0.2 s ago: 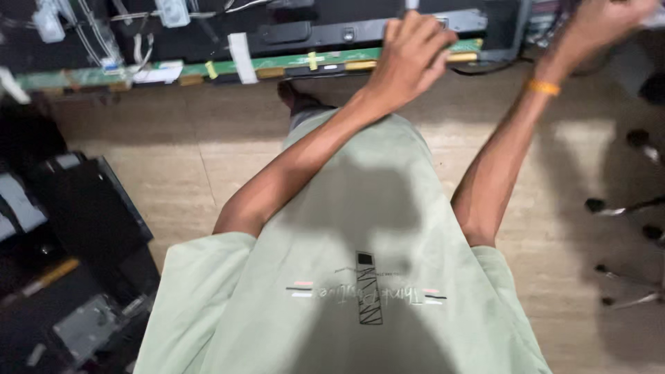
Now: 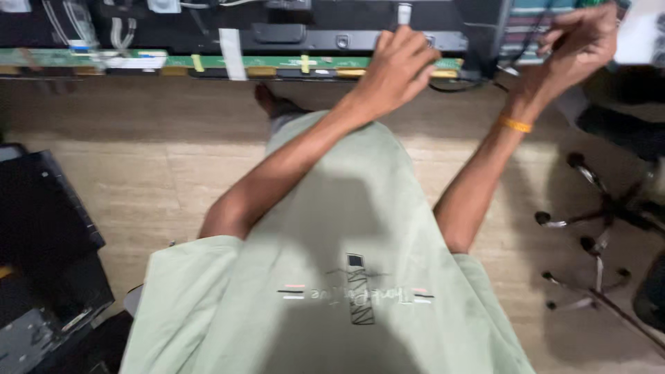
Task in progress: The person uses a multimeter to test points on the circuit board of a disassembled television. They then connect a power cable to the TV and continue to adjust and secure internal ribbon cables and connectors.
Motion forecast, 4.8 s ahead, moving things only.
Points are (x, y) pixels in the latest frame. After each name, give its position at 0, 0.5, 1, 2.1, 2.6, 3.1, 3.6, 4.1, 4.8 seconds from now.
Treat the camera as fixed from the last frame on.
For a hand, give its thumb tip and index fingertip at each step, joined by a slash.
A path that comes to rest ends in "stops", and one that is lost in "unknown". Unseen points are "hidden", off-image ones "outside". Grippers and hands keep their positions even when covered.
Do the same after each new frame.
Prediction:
left hand: (431, 72)/(435, 56) (353, 108)/(355, 96) (324, 118)/(328, 110) (333, 113)/(336, 108) (307, 96)/(308, 94) (294, 84)/(299, 88) (285, 81)/(294, 84) (274, 96)/(282, 90) (283, 88)/(291, 87)
right hand: (617, 9)/(574, 12) (406, 89)/(414, 75) (357, 106)/(369, 64) (387, 119)/(396, 110) (373, 113)/(380, 98) (375, 109)/(382, 92) (375, 106)/(378, 90) (364, 107)/(370, 90) (371, 112)/(376, 96)

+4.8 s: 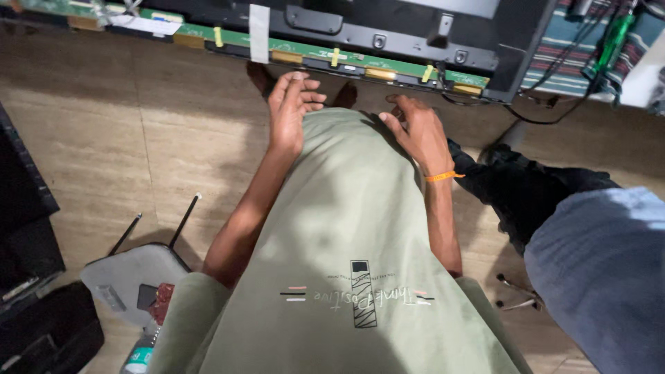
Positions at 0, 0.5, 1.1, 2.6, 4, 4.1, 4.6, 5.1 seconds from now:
left hand: (298, 78)/(305, 77) (279, 94)/(292, 89) (232, 79)/(251, 80) (190, 74)/(212, 79) (153, 54)/(175, 41) (150, 53)/(176, 42) (146, 55)/(176, 38) (153, 53)/(185, 41)
right hand: (384, 116)/(390, 100) (327, 104)/(327, 54) (302, 128)/(310, 115) (286, 148)/(294, 134) (275, 130)/(296, 118) (274, 128)/(293, 117) (198, 78)/(187, 50) (195, 63)/(159, 20)

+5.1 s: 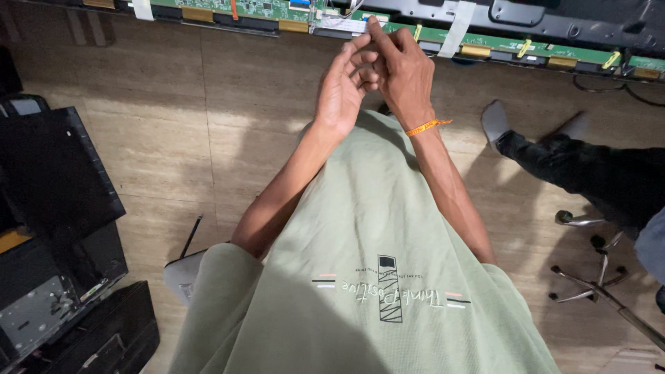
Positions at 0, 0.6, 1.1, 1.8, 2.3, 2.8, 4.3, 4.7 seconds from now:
short white ribbon cable with blue ends: (349, 25) (349, 25) (351, 27) (364, 25) (366, 24) (352, 29) (346, 33) (346, 31)
left hand: (344, 50)/(364, 37) (345, 54)/(356, 36) (359, 47)/(356, 26) (349, 34)/(348, 24) (348, 31)/(350, 15) (336, 36)/(341, 18) (328, 44)/(333, 27) (328, 43)/(336, 25)
right hand: (380, 58)/(371, 17) (380, 54)/(371, 19) (378, 45)/(372, 19) (391, 61)/(390, 47) (367, 50)/(368, 45) (349, 38)/(355, 52) (342, 60)/(349, 44) (340, 61)/(347, 43)

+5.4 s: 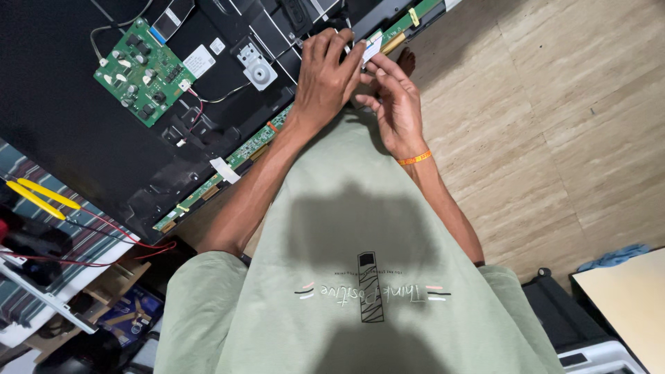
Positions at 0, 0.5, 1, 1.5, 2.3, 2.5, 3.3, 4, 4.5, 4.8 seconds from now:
left hand: (360, 71)/(361, 44) (365, 54)/(361, 42) (360, 59)/(362, 42) (362, 75)/(366, 43) (361, 74)/(361, 55) (357, 75)/(359, 57) (356, 71)/(357, 55) (355, 70)/(358, 49) stops
right hand: (382, 72)/(373, 55) (384, 71)/(373, 55) (381, 74)/(372, 55) (388, 74)/(381, 56) (382, 71)/(380, 57) (381, 70)/(379, 56) (373, 63)/(372, 55) (370, 65)/(369, 56) (365, 78)/(372, 52) (366, 82)/(374, 51)

